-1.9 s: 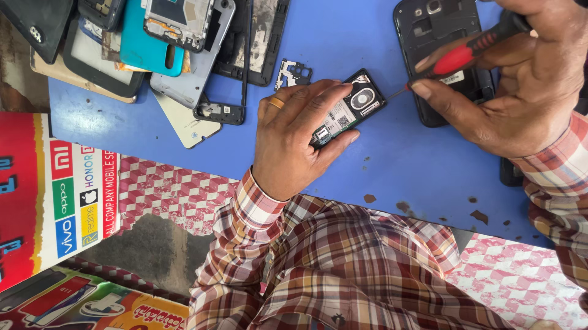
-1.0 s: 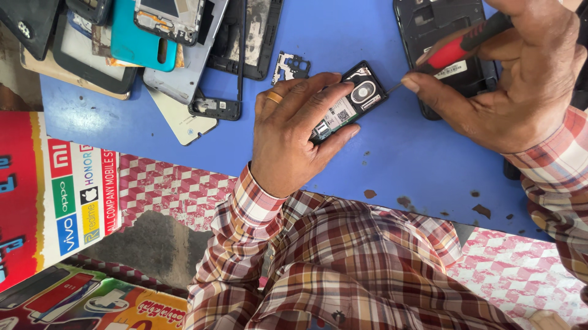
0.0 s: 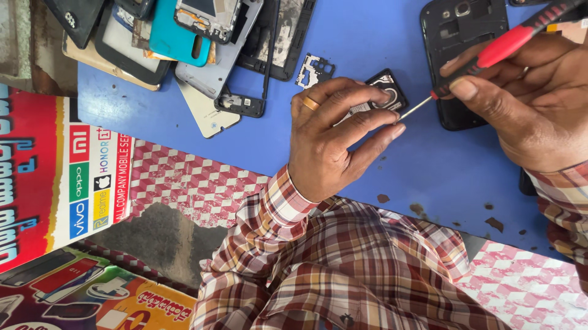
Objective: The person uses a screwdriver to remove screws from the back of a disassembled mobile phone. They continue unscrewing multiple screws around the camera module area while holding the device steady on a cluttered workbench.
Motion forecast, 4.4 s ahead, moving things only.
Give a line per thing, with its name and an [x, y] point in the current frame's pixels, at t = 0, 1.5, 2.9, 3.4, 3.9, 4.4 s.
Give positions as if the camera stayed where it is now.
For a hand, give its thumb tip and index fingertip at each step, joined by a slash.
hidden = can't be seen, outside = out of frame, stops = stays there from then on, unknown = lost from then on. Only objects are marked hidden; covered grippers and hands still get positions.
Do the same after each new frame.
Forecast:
red and black screwdriver: [501, 50] [498, 94] [473, 117] [490, 94] [488, 98] [485, 99]
left hand: [402, 131]/[393, 117] [393, 122]/[380, 120] [392, 122]/[377, 123] [392, 118]/[371, 122] [390, 125]/[371, 123] [390, 125]/[373, 126]
right hand: [460, 82]/[459, 64] [456, 113]/[465, 99] [451, 133]/[445, 104] [457, 116]/[444, 98] [449, 122]/[467, 95] [447, 123]/[466, 96]

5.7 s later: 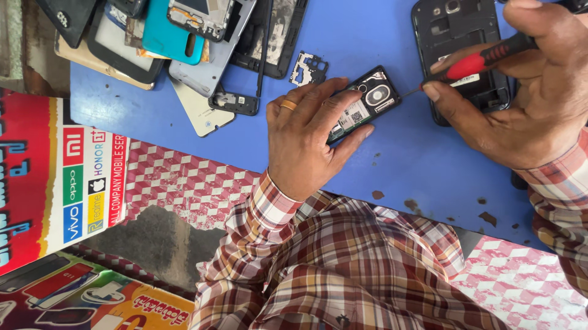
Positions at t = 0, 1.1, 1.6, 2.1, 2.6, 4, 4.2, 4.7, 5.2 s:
red and black screwdriver: [469, 65] [473, 52] [470, 55] [457, 63] [446, 68] [462, 52] [446, 79] [475, 54] [454, 69]
right hand: [441, 90]/[520, 5] [439, 74]/outside [441, 79]/outside [438, 97]/[495, 10] [418, 90]/[469, 14] [429, 85]/outside [423, 99]/[466, 31] [440, 84]/outside [423, 87]/[495, 15]

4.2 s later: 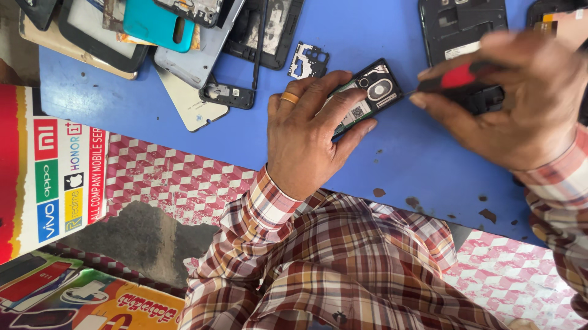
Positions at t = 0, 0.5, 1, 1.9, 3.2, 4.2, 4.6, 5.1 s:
red and black screwdriver: [458, 76] [488, 50] [468, 65] [470, 42] [489, 58] [471, 69] [484, 69] [481, 83]
small black phone with open back: [357, 103] [356, 102] [356, 101] [332, 98] stops
left hand: [372, 124]/[357, 94] [372, 125]/[358, 93] [372, 124]/[357, 92] [375, 139]/[379, 129] [369, 126]/[361, 122] [370, 135]/[365, 125] [365, 134]/[359, 128] [366, 138]/[359, 126]
right hand: [430, 96]/[486, 26] [448, 81]/outside [432, 84]/[520, 9] [419, 81]/outside [425, 92]/[435, 87] [414, 105]/[419, 94] [423, 103]/[433, 91] [419, 113]/[430, 99]

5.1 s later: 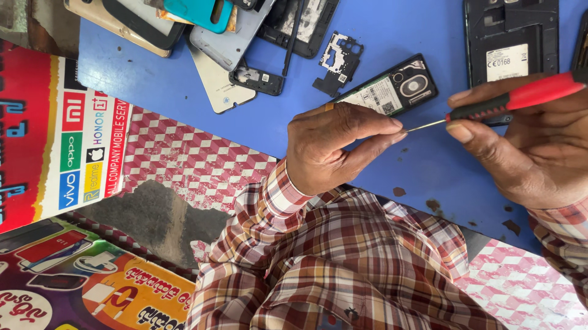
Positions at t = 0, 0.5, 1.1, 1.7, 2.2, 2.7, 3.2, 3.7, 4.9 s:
red and black screwdriver: [524, 96] [540, 88] [535, 100] [523, 99] [519, 117] [516, 113] [552, 61] [535, 57] [522, 61]
small black phone with open back: [383, 94] [383, 94] [383, 94] [383, 94] [383, 94] [383, 94] [383, 94] [396, 97] [396, 99]
left hand: [397, 141]/[393, 128] [389, 145]/[389, 138] [381, 115]/[389, 148] [385, 117]/[388, 151] [383, 118]/[389, 150] [381, 113]/[393, 147] [375, 126]/[386, 146] [391, 129]/[385, 81] [391, 129]/[388, 86]
right hand: [454, 121]/[466, 108] [475, 114]/[485, 102] [468, 121]/[479, 105] [457, 131]/[471, 114] [466, 142]/[465, 117] [467, 133]/[469, 108] [488, 96]/[504, 78] [482, 93]/outside [474, 94]/outside

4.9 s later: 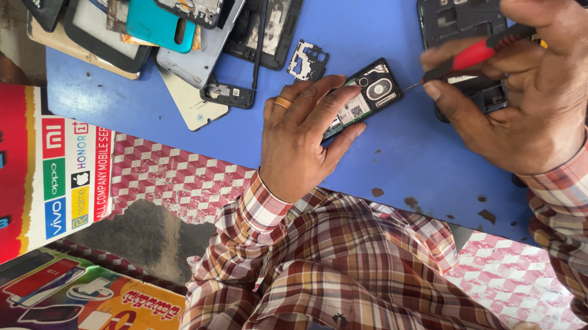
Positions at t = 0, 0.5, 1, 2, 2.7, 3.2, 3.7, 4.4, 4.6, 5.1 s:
red and black screwdriver: [475, 55] [469, 57] [470, 63] [471, 65] [461, 60] [452, 72] [445, 66] [449, 69] [448, 65] [445, 66]
right hand: [437, 89]/outside [438, 86]/outside [438, 94]/outside [439, 94]/outside [436, 88]/outside [428, 92]/[488, 26] [423, 90]/[473, 32] [425, 89]/[468, 27] [420, 91]/[466, 28] [423, 92]/[457, 36]

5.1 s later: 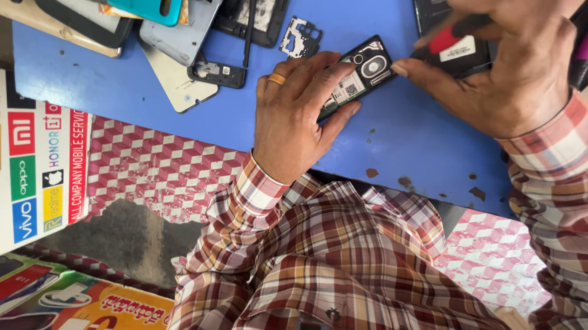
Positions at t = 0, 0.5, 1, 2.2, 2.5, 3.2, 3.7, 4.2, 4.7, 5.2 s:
red and black screwdriver: [444, 39] [455, 34] [448, 32] [460, 33] [452, 50] [455, 38] [444, 54] [444, 51] [441, 53] [446, 46]
right hand: [420, 69]/[457, 6] [434, 66]/outside [424, 65]/[470, 4] [416, 67]/outside [423, 82]/[467, 22] [417, 75]/[469, 5] [415, 77]/[455, 18] [417, 71]/[467, 12] [413, 75]/[463, 25] [412, 61]/outside

